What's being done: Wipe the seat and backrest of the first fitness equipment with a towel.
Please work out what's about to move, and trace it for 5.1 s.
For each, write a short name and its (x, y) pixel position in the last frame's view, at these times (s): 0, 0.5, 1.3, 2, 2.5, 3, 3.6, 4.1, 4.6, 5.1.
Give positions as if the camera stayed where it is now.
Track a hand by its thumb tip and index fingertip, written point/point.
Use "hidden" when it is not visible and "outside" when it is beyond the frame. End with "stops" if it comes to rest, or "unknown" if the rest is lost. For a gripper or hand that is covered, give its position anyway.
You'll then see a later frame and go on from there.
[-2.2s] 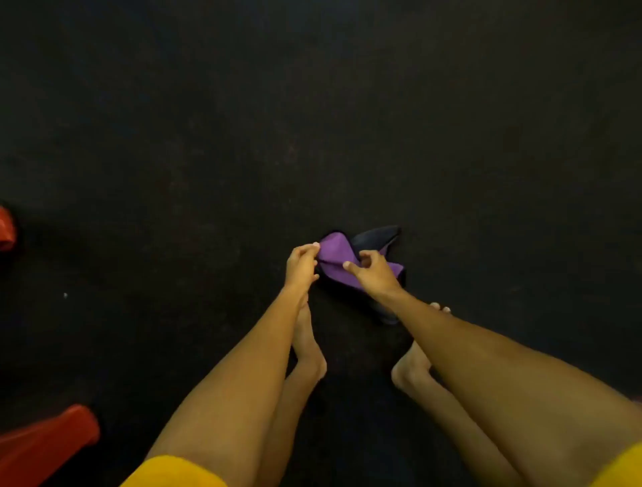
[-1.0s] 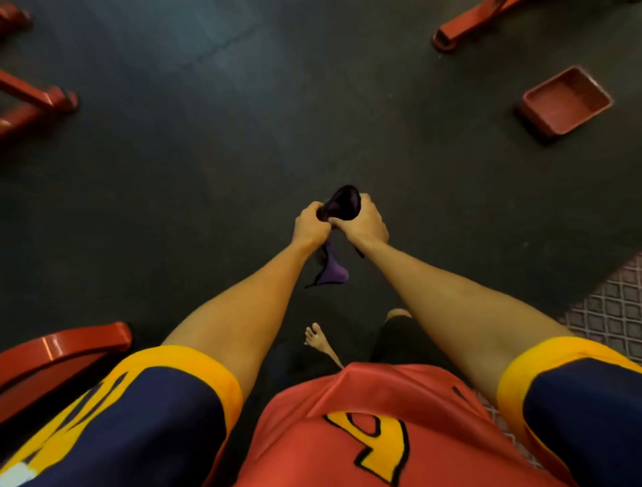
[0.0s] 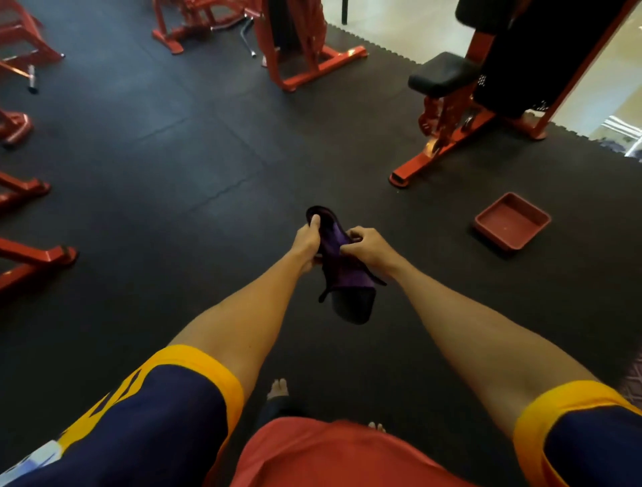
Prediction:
dark grey and purple towel: (343, 269) (293, 181) (296, 89) (320, 56) (367, 47) (408, 46) (443, 61) (455, 64) (462, 62) (466, 63)
left hand: (318, 217)/(325, 227) (308, 159)/(307, 164) (293, 54)/(290, 69) (319, 29)/(319, 30) (359, 33)/(369, 33) (412, 26)/(410, 36) (433, 54)/(425, 64) (451, 55)/(458, 54) (450, 63)/(457, 54) (451, 63)/(458, 55)
right hand: (340, 250)/(342, 246) (293, 188)/(292, 174) (304, 81)/(306, 79) (333, 43)/(350, 45) (378, 48)/(384, 51) (420, 49)/(422, 48) (458, 53)/(467, 50) (443, 61)/(460, 60) (455, 58)/(472, 61) (460, 60)/(474, 61)

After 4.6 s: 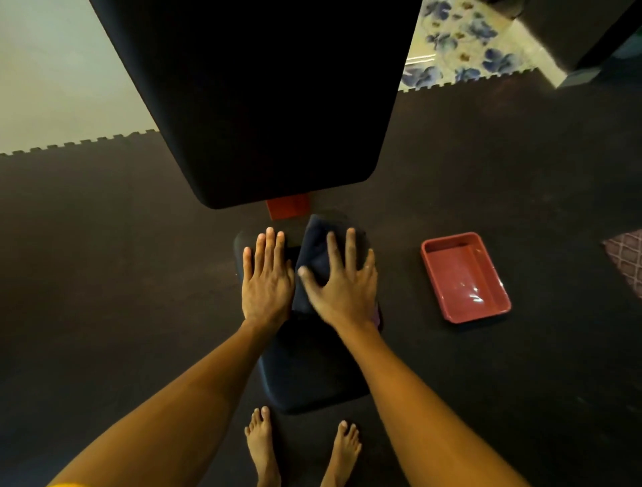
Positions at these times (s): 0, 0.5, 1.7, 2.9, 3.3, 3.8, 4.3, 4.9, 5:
dark grey and purple towel: (326, 259) (322, 242) (316, 230) (347, 314) (353, 298) (357, 331) (329, 381) (317, 386) (335, 373)
left hand: (288, 264)/(274, 234) (293, 266)/(278, 234) (292, 262)/(277, 232) (297, 275)/(281, 246) (304, 281)/(291, 249) (310, 295)/(306, 259) (311, 308)/(311, 272) stops
right hand: (307, 268)/(333, 233) (308, 251)/(324, 221) (304, 231)/(315, 207) (330, 323)/(357, 292) (346, 292)/(378, 273) (347, 325)/(381, 315) (320, 369)/(363, 387) (305, 371)/(342, 371) (330, 357)/(364, 352)

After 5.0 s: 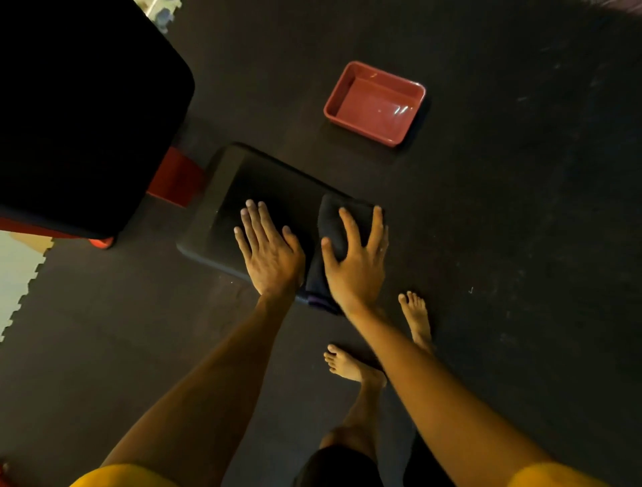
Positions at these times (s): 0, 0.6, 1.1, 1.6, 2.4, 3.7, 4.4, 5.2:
dark grey and purple towel: (341, 246) (319, 201) (291, 198) (268, 197) (217, 198) (187, 247) (216, 251) (252, 246)
left hand: (282, 228)/(254, 207) (273, 228)/(240, 215) (269, 233)/(234, 222) (273, 232)/(230, 227) (257, 239)/(221, 251) (258, 243)/(228, 271) (258, 254)/(239, 286) (289, 264)/(279, 300)
right hand: (327, 241)/(344, 212) (306, 190)/(314, 160) (287, 209)/(269, 182) (266, 216)/(239, 196) (212, 225)/(188, 213) (174, 252)/(173, 248) (214, 278)/(202, 275) (274, 259)/(244, 282)

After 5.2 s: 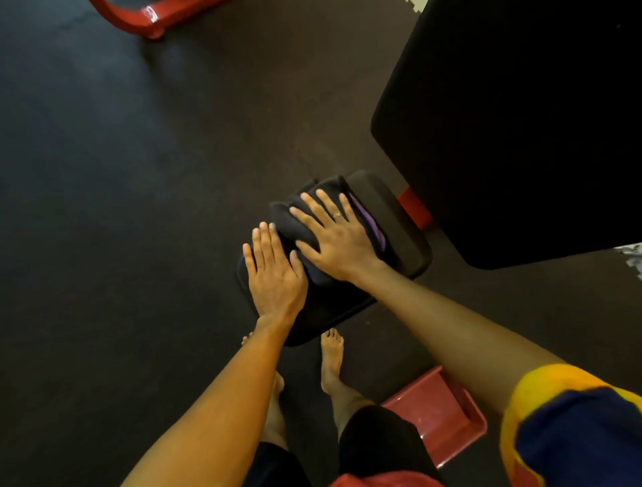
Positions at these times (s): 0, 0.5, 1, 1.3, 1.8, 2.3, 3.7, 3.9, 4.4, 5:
dark grey and purple towel: (323, 231) (309, 246) (288, 235) (294, 238) (286, 238) (297, 230) (273, 248) (280, 272) (294, 315) (295, 325)
left hand: (289, 253)/(266, 228) (279, 272)/(254, 247) (279, 275)/(245, 252) (287, 274)/(250, 254) (278, 277)/(245, 253) (252, 267)/(227, 262) (238, 278)/(231, 265) (226, 305)/(225, 292) (206, 333)/(208, 318) (239, 367)/(242, 351)
right hand: (300, 243)/(298, 209) (293, 266)/(284, 230) (260, 243)/(266, 220) (265, 247)/(264, 222) (250, 247)/(259, 230) (266, 238)/(269, 214) (239, 264)/(242, 238) (263, 297)/(246, 263) (290, 363)/(262, 333) (269, 359)/(257, 338)

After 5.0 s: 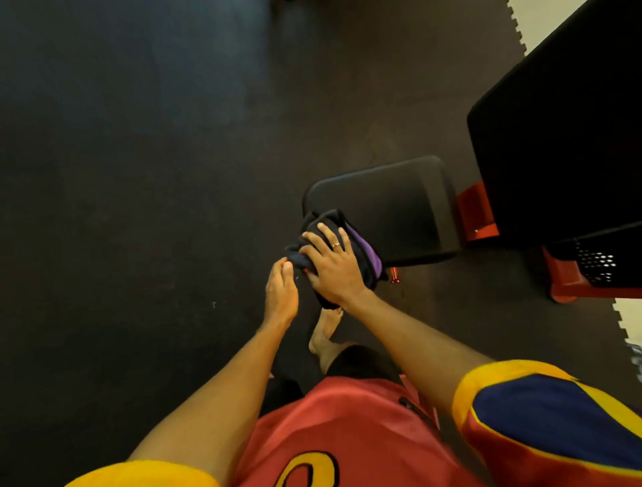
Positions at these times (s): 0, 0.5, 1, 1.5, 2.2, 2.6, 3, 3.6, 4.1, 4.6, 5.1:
dark grey and purple towel: (337, 253) (298, 270) (272, 191) (407, 30) outside outside outside outside outside outside outside
left hand: (285, 263)/(287, 257) (294, 278)/(292, 267) (232, 175)/(244, 160) outside outside outside outside outside outside outside outside
right hand: (307, 270)/(305, 250) (308, 241)/(322, 243) (304, 177)/(358, 138) (493, 21)/(534, 3) outside outside outside outside outside outside outside

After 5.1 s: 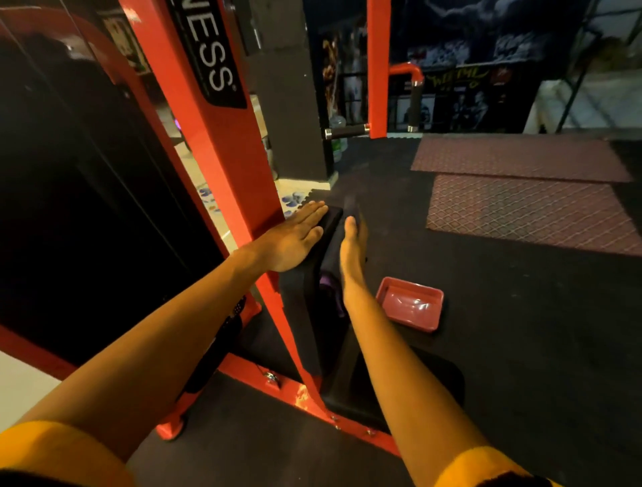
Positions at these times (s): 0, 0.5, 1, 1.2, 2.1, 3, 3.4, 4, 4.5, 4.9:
dark grey and purple towel: (336, 256) (310, 272) (295, 294) (299, 318) (343, 313) (350, 265) (357, 263) (347, 279) (334, 309) (316, 347)
left hand: (318, 227)/(321, 204) (314, 232)/(321, 211) (312, 234)/(321, 215) (311, 233)/(320, 214) (312, 234)/(323, 214) (328, 240)/(329, 209) (328, 238)/(331, 206) (317, 245)/(321, 224) (310, 251)/(318, 231) (306, 252)/(317, 230)
right hand: (348, 217)/(354, 216) (328, 240)/(344, 226) (308, 265)/(329, 256) (311, 304)/(334, 292) (350, 277)/(351, 276) (359, 233)/(350, 232) (361, 228)/(349, 237) (361, 255)/(363, 258) (351, 294)/(357, 293) (340, 338)/(336, 340)

